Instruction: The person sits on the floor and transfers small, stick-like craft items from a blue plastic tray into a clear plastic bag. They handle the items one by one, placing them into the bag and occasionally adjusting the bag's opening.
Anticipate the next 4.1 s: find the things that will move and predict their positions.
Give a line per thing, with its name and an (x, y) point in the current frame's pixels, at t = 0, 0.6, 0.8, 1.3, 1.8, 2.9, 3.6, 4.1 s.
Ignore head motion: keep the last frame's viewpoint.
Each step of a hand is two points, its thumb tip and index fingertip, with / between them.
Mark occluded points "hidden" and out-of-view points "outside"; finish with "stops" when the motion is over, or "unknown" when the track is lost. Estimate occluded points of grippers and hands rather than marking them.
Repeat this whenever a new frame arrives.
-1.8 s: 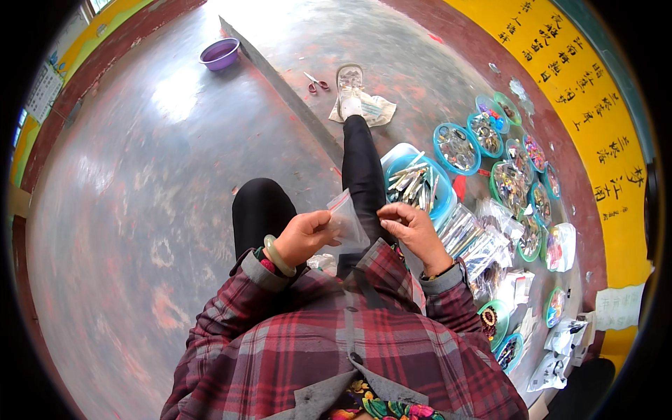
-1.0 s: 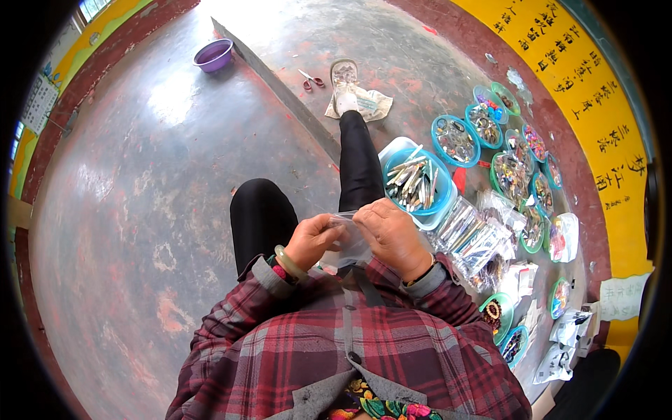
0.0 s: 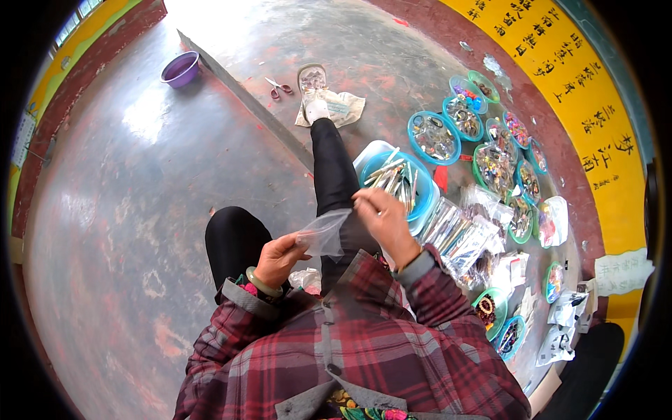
clear plastic zip bag: (323, 233) (326, 231) (320, 224) (316, 222) (317, 227) (324, 238) (313, 249) (312, 239)
clear patterned pen: hidden hidden (391, 166) (359, 276) (383, 247) (327, 226) (307, 239) (296, 247)
left hand: (305, 246)/(311, 233) (305, 246)/(310, 231) (301, 240)/(307, 227) (296, 237)/(302, 225) (301, 239)/(307, 229) (307, 246)/(315, 238) (304, 246)/(312, 238) (290, 236)/(296, 230)
right hand: (359, 203)/(358, 196) (387, 175)/(386, 173) (412, 161)/(410, 159) (363, 273)/(353, 266) (379, 253)/(380, 236) (325, 221)/(324, 213) (308, 238)/(306, 228) (322, 235)/(324, 232)

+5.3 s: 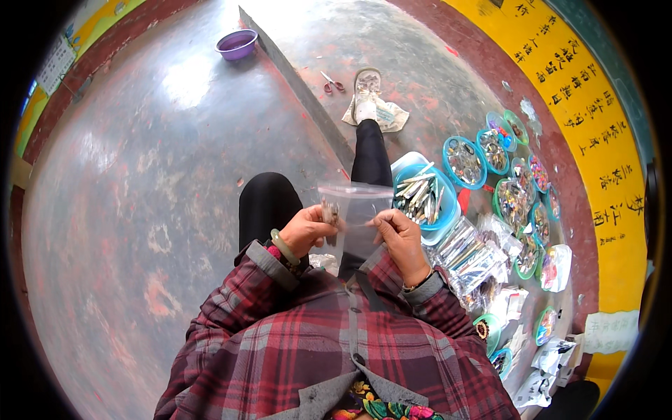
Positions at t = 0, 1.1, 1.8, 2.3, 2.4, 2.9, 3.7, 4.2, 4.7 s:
clear plastic zip bag: (354, 217) (354, 225) (349, 224) (357, 222) (356, 223) (354, 225) (360, 220) (360, 224) (362, 230)
brown and white patterned pen: hidden hidden hidden hidden hidden (434, 201) (450, 185) (385, 203) (387, 201)
left hand: (334, 232)/(341, 220) (346, 234)/(350, 226) (338, 231)/(344, 221) (340, 228)/(346, 217) (339, 229)/(346, 218) (337, 231)/(343, 220) (341, 225)/(349, 217) (344, 228)/(353, 219) (346, 233)/(354, 224)
right hand: (378, 219)/(375, 223) (370, 235)/(372, 222) (377, 237)/(374, 224) (446, 209)/(443, 206) (441, 207)/(439, 204) (431, 204)/(432, 206) (467, 182)/(479, 167) (399, 200)/(403, 181) (395, 199)/(398, 190)

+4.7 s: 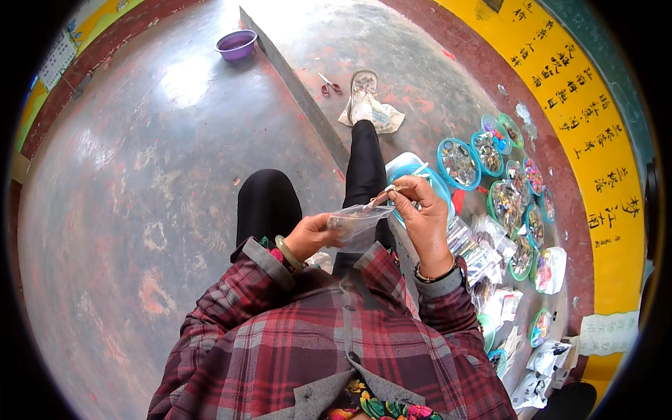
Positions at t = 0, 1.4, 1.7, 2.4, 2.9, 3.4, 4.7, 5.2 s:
clear plastic zip bag: (356, 227) (349, 232) (350, 232) (340, 231) (340, 222) (345, 224) (341, 220) (343, 225)
white pen with green print: hidden hidden hidden hidden hidden hidden (380, 277) (413, 224)
left hand: (340, 230)/(349, 222) (340, 229)/(344, 224) (343, 231)/(346, 226) (337, 234)/(346, 225) (332, 226)/(341, 218) (334, 230)/(343, 223) (332, 219)/(340, 213) (336, 226)/(343, 219)
right hand: (389, 195)/(392, 186) (361, 219)/(362, 209) (364, 222)/(366, 217) (359, 223)/(362, 220) (409, 187)/(406, 186) (401, 185)/(400, 184) (382, 277)/(373, 264) (408, 224)/(409, 209)

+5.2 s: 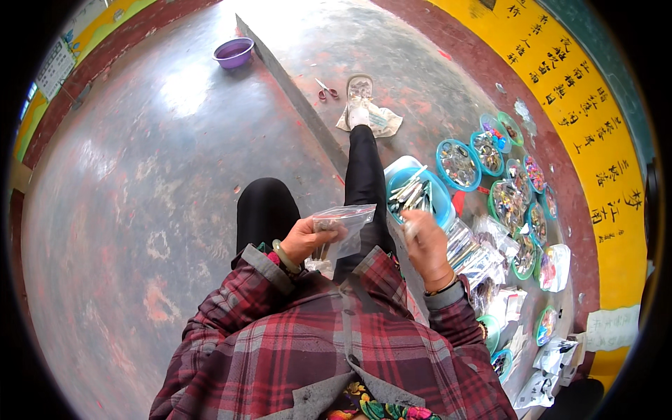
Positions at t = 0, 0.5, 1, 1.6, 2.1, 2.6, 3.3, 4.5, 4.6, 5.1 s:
white pen with green print: (410, 228) (391, 200) (378, 206) (352, 229) hidden hidden hidden hidden hidden hidden
white and cream pen: hidden hidden hidden hidden hidden hidden hidden (402, 251) (387, 266) (388, 258)
left hand: (334, 233)/(341, 225) (339, 240)/(346, 232) (339, 242)/(347, 233) (338, 238)/(347, 229) (333, 236)/(343, 228) (337, 250)/(344, 237) (335, 240)/(341, 237) (332, 235)/(337, 230) stops
right hand: (405, 228)/(405, 213) (385, 204)/(375, 195) (373, 209)/(396, 175) (364, 218)/(365, 209) (356, 228)/(352, 219) (357, 224)/(353, 218) (414, 207)/(411, 204) (421, 221)/(420, 208) (406, 236)/(403, 228) (389, 266)/(388, 254)

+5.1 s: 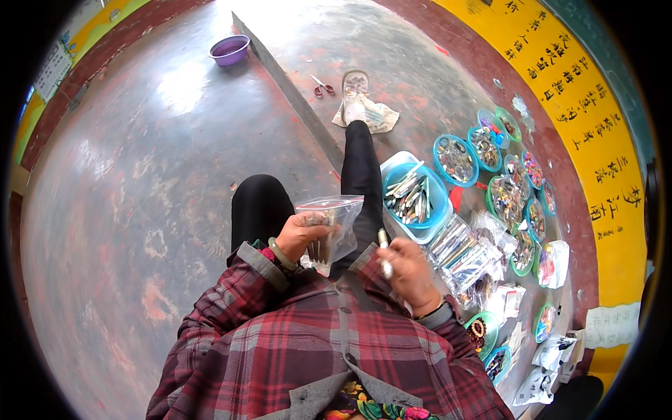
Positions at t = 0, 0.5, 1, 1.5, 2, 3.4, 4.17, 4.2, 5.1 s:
clear plastic zip bag: (331, 227) (334, 240) (339, 238) (334, 233) (333, 229) (331, 228) stops
white and cream pen: (384, 254) (400, 207) (366, 214) (339, 233) (335, 233) (333, 229) (333, 231) (333, 231) (329, 235)
blue and clear pen: hidden hidden hidden hidden hidden hidden (417, 193) (418, 193) (361, 257)
left hand: (328, 230)/(334, 227) (337, 240)/(345, 233) (336, 241)/(343, 233) (331, 233)/(337, 227) (324, 235)/(336, 222) (328, 236)/(335, 228) (330, 235)/(335, 227) (330, 234)/(335, 227) (326, 229)/(333, 223)
right hand: (385, 263)/(384, 250) (410, 208)/(433, 179) (375, 208)/(376, 193) (353, 218)/(353, 209) (356, 217)/(355, 219) (398, 195)/(396, 194) (441, 189)/(441, 185) (443, 191)/(443, 186) (377, 259)/(376, 255)

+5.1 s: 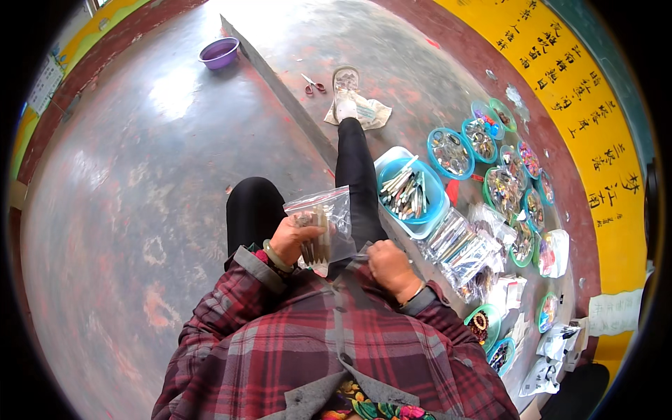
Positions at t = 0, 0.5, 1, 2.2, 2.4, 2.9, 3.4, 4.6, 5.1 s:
clear plastic zip bag: (321, 226) (332, 238) (333, 238) (327, 232) (322, 231) (324, 235) (321, 224) stops
blue and clear pen: (358, 255) (405, 196) (369, 197) (335, 230) (334, 234) (327, 237) (329, 228) stops
left hand: (321, 230)/(327, 223) (332, 245)/(339, 229) (332, 245)/(339, 229) (320, 237)/(334, 215) (315, 240)/(334, 210) (312, 241)/(329, 223) (314, 229)/(329, 223) (318, 228)/(330, 218) (318, 228)/(329, 217)
right hand: (375, 257)/(373, 252) (410, 198)/(434, 161) (365, 203)/(375, 171) (348, 206)/(344, 205) (347, 205)/(342, 206) (355, 199)/(351, 199) (402, 191)/(399, 188) (397, 193)/(395, 193) (401, 189)/(400, 184)

